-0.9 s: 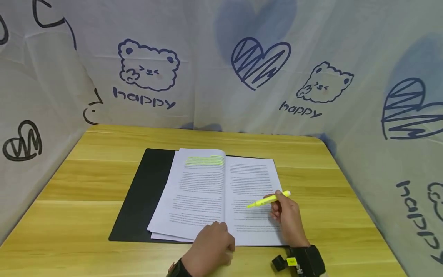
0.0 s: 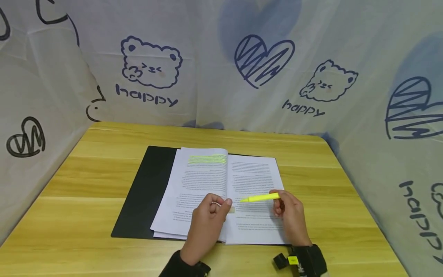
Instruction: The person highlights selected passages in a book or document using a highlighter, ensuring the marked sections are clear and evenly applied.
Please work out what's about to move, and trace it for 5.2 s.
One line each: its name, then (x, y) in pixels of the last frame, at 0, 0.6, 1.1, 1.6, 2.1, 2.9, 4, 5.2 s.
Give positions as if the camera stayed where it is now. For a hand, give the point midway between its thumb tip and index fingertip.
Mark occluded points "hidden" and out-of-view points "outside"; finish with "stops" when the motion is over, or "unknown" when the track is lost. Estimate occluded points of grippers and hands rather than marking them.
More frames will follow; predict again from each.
yellow highlighter: (262, 198) (260, 201) (259, 198) (258, 201) (251, 207) (237, 224) (248, 245) (305, 195)
clear highlighter cap: (228, 209) (225, 204) (230, 204) (228, 202) (232, 212) hidden hidden (306, 182)
left hand: (227, 199) (223, 194) (228, 196) (226, 194) (229, 204) (217, 204) (227, 207) (138, 214)
right hand: (271, 189) (272, 193) (269, 193) (269, 195) (262, 199) (251, 220) (248, 243) (295, 192)

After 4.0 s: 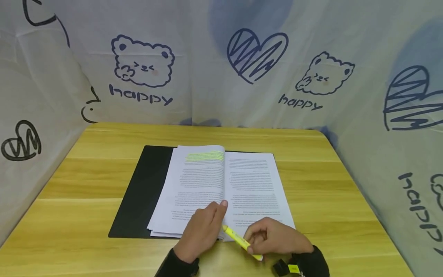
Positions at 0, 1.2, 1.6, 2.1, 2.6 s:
yellow highlighter: (242, 242) (302, 191) stops
blue and black folder with printed pages: (207, 192) (207, 192) (207, 192) (213, 187) (228, 190)
left hand: (222, 205) (134, 214) (134, 211) (176, 179) (243, 221)
right hand: (244, 241) (292, 188) (274, 204) (262, 202) (267, 194)

